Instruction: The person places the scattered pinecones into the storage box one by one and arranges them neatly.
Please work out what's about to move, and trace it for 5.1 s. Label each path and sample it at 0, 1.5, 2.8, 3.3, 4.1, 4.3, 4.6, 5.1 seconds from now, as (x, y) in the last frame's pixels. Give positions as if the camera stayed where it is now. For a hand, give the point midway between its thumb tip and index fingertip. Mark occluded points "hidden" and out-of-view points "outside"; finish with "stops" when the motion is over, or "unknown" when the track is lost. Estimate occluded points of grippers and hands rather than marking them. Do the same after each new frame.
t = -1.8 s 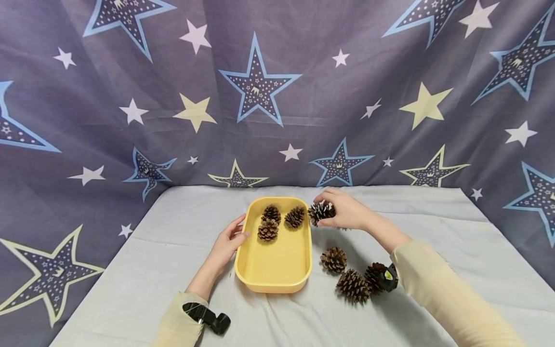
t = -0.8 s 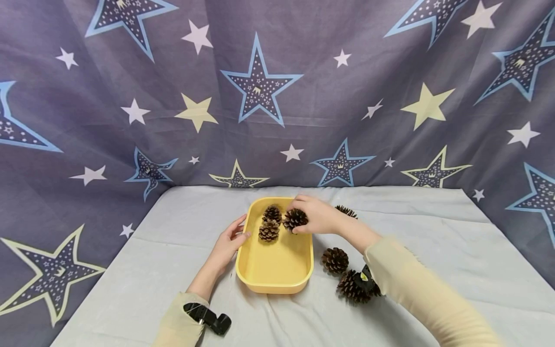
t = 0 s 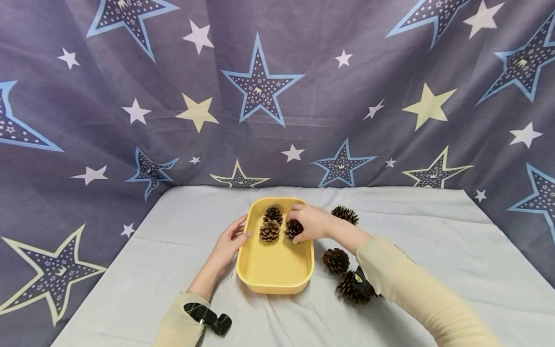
right hand: (284, 231) (296, 222) (338, 217) (343, 216) stops

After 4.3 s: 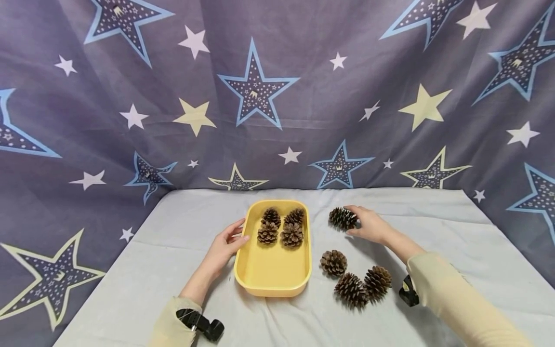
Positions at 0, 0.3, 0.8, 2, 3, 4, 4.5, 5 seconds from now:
brown pinecone: (343, 219) (343, 219) (344, 218) (349, 214) (338, 211) (311, 217) (290, 232) (273, 245)
right hand: (339, 218) (338, 217) (339, 214) (342, 211) (326, 205) (297, 211) (274, 227) (260, 242)

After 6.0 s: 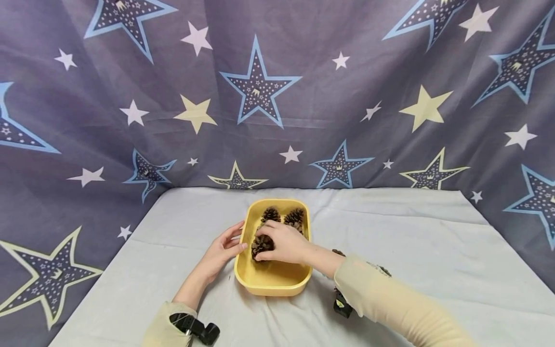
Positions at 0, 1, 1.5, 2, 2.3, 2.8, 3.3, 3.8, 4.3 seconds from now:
brown pinecone: (334, 264) (334, 264) (334, 264) (334, 264) (334, 264) (333, 261) (333, 260) (332, 258) (333, 248)
right hand: (250, 246) (263, 246) (287, 239) (306, 239) (314, 245) (319, 255) (320, 259) (321, 256) (321, 246)

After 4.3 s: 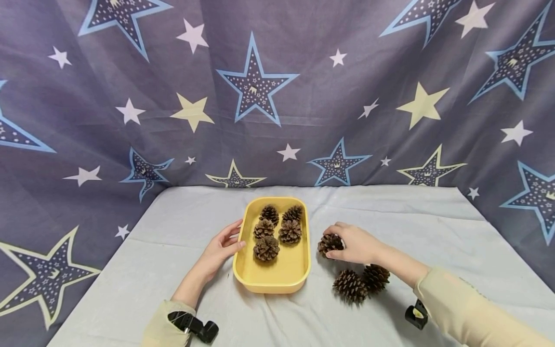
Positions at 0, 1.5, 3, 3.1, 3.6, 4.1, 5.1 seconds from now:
brown pinecone: (330, 246) (302, 229) (293, 247) stops
right hand: (319, 243) (293, 226) (283, 246) (283, 247) (281, 249) (281, 251) (283, 245)

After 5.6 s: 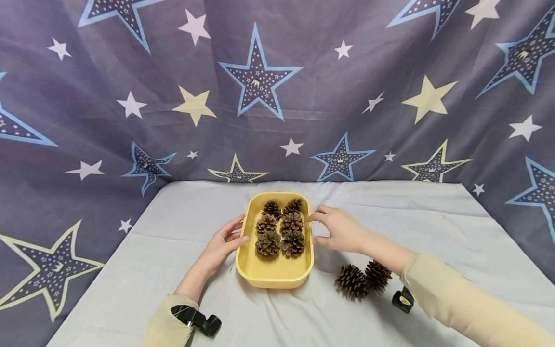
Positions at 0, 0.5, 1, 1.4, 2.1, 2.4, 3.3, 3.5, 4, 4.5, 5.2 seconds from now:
brown pinecone: (377, 275) (377, 275) (377, 275) (378, 272) (378, 273) (378, 263) (355, 240) (347, 237) (333, 233) (316, 232) (297, 244)
right hand: (304, 229) (335, 236) (351, 254) (358, 272) (362, 276) (362, 266) (339, 240) (331, 238) (319, 233) (303, 231) (285, 244)

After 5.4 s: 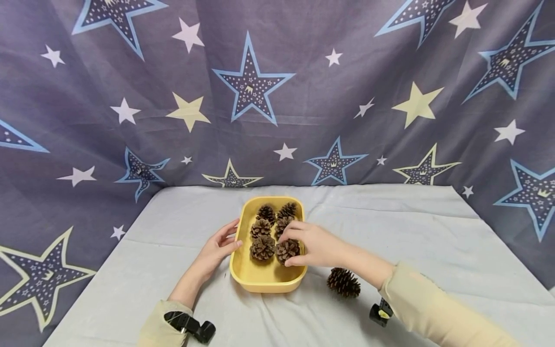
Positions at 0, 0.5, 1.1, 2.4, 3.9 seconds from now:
brown pinecone: (288, 251) (279, 260) (266, 268) (260, 269) (259, 270)
right hand: (276, 252) (266, 260) (257, 268) (256, 265) (329, 277)

